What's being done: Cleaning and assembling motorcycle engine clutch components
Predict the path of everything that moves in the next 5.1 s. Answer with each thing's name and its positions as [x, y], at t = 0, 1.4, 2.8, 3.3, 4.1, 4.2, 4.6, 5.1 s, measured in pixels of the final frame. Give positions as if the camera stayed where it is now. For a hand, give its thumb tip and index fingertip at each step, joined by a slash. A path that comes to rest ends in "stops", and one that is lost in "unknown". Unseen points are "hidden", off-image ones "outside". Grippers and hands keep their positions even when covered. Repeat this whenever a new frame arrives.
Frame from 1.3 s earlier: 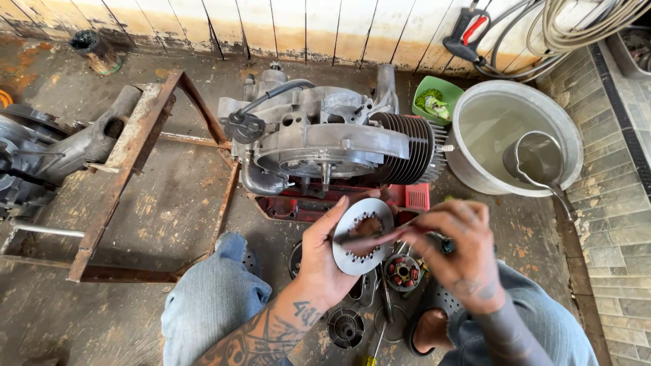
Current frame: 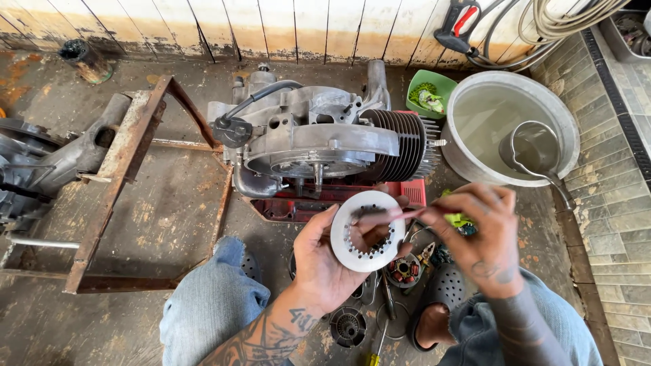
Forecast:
toothed steel clutch plate: [368, 231] [366, 231] [365, 227] [355, 220] [346, 213] stops
red toothbrush: [409, 215] [410, 214] [392, 238] [394, 238] [401, 230] [400, 231] [413, 219] [396, 235]
left hand: [332, 208]/[384, 193] [336, 201]/[383, 195] [333, 198]/[371, 203] [320, 191]/[369, 178] [308, 188]/[357, 172] stops
right hand: [419, 221]/[434, 210] [422, 221]/[440, 213] [398, 245]/[416, 233] [400, 243]/[421, 233] [404, 240]/[425, 227] [406, 239]/[427, 231] [425, 225]/[443, 221] [405, 240]/[425, 230]

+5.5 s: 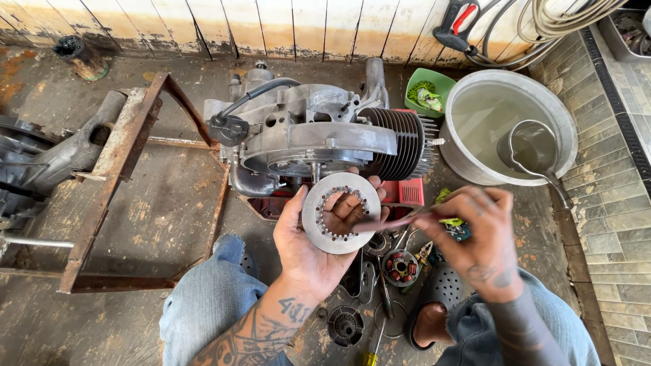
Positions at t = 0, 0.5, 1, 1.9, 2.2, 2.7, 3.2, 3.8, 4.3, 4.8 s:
toothed steel clutch plate: [341, 212] [341, 215] [343, 214] [356, 223] [361, 227] [366, 232] [371, 237] [372, 237] [369, 235] [367, 232]
red toothbrush: [406, 221] [405, 222] [418, 210] [431, 203] [432, 201] [410, 215] [410, 216] [409, 216] [398, 229] [392, 236]
left hand: [303, 189]/[355, 172] [305, 191]/[356, 173] [306, 191]/[356, 173] [319, 193]/[372, 185] [327, 198]/[376, 191] [335, 200]/[387, 193] [341, 207]/[393, 207] [343, 206]/[394, 205] [340, 204]/[381, 205] [338, 203]/[381, 203]
right hand: [414, 226]/[432, 220] [412, 229]/[433, 220] [430, 217]/[450, 216] [443, 209]/[465, 208] [443, 208]/[464, 208] [424, 220]/[447, 215] [421, 221]/[442, 217] [419, 223]/[439, 218] [405, 236]/[423, 226] [401, 242]/[420, 233]

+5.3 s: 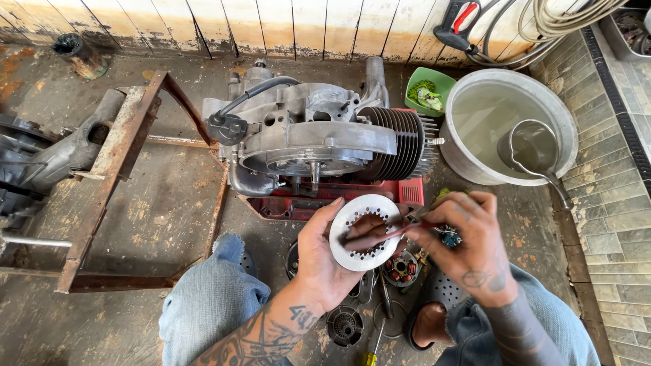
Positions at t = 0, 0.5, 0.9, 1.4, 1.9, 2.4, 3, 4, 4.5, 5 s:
toothed steel clutch plate: [365, 232] [363, 229] [353, 219] [347, 217] [347, 216] [345, 216] [347, 216] [347, 216] [348, 216] [352, 219]
red toothbrush: [397, 233] [401, 231] [387, 244] [401, 230] [406, 228] [397, 238] [413, 219] stops
left hand: [336, 203]/[381, 201] [331, 201]/[374, 202] [318, 194]/[369, 183] [311, 192]/[364, 177] [310, 190]/[363, 177] [309, 191]/[361, 179] [307, 189]/[357, 180] [308, 189]/[356, 179] [310, 189]/[358, 181] [313, 192]/[365, 182]
right hand: [407, 240]/[425, 228] [414, 238]/[434, 228] [396, 250]/[418, 241] [413, 236]/[433, 226] [416, 236]/[437, 226] [409, 240]/[430, 232] [422, 227]/[442, 221] [422, 227]/[440, 221] [425, 228]/[443, 220] [422, 229]/[439, 225]

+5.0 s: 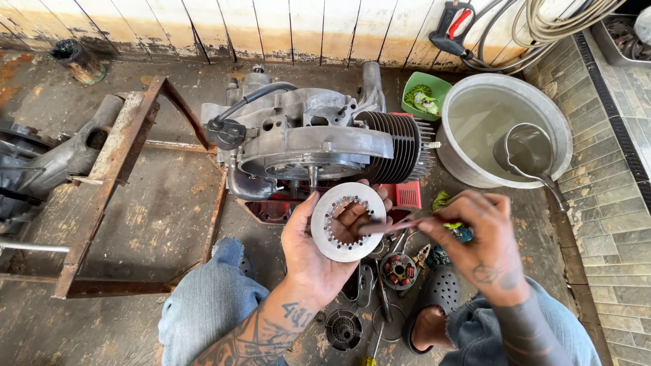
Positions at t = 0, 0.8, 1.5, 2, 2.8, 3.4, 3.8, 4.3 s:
toothed steel clutch plate: [349, 222] [355, 223] [361, 230] [365, 232] [364, 231] [358, 226] [347, 219] [342, 214]
red toothbrush: [410, 224] [429, 211] [428, 206] [426, 205] [387, 230] [383, 238] [393, 228] [389, 236]
left hand: [310, 194]/[362, 184] [319, 195]/[371, 186] [326, 200]/[370, 200] [333, 202]/[377, 194] [332, 202]/[374, 201] [327, 199]/[368, 195] [311, 192]/[359, 183] [305, 190]/[360, 179]
right hand: [419, 231]/[436, 227] [442, 215]/[458, 217] [439, 211]/[456, 215] [437, 211]/[456, 214] [395, 237]/[417, 232] [390, 244]/[414, 238] [406, 233]/[422, 225] [396, 242]/[419, 236]

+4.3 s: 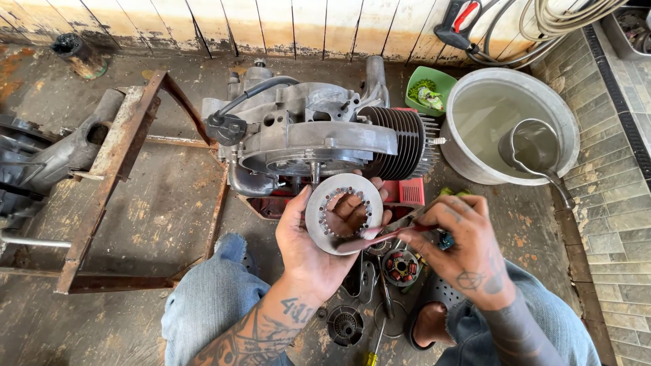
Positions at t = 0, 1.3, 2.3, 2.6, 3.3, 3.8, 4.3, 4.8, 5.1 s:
toothed steel clutch plate: [344, 212] [343, 212] [350, 215] [357, 219] [362, 224] [365, 225] [371, 230] [375, 236] [376, 237]
red toothbrush: [392, 235] [397, 230] [407, 223] [402, 228] [429, 214] [417, 219] [433, 208] stops
left hand: [306, 188]/[363, 176] [306, 186]/[359, 176] [311, 191]/[366, 179] [319, 193]/[375, 182] [328, 195]/[384, 186] [332, 195]/[385, 190] [339, 200]/[386, 195] [348, 203]/[392, 203] [350, 205]/[393, 208]
right hand: [399, 241]/[423, 235] [405, 240]/[427, 228] [418, 229]/[437, 221] [413, 235]/[435, 224] [440, 222]/[462, 211] [432, 223]/[454, 218] [444, 213]/[467, 210] [441, 213]/[463, 209] [438, 215]/[459, 212]

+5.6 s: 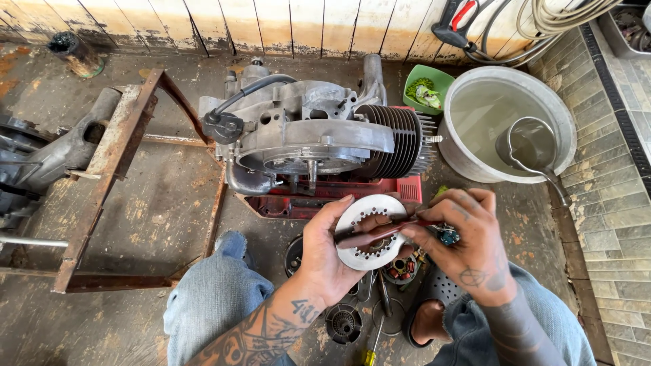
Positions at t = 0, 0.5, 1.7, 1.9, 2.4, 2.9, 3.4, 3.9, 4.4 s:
toothed steel clutch plate: [371, 232] [372, 229] [352, 212] [350, 211] [349, 207] [355, 212] [362, 215] [356, 210] [350, 205]
red toothbrush: [394, 230] [404, 222] [391, 238] [408, 224] [399, 229] [386, 239] [394, 243] [393, 245] [431, 208]
left hand: [344, 200]/[385, 199] [342, 198]/[378, 200] [315, 182]/[364, 169] [310, 181]/[362, 165] [309, 184]/[359, 166] [319, 190]/[366, 173] [326, 191]/[375, 177] [319, 185]/[370, 170] [309, 184]/[360, 168]
right hand: [405, 236]/[422, 225] [413, 230]/[432, 218] [402, 237]/[422, 231] [419, 225]/[437, 218] [406, 238]/[428, 229] [393, 245]/[412, 239] [406, 249]/[423, 236] [405, 252]/[422, 240] [441, 213]/[456, 211]

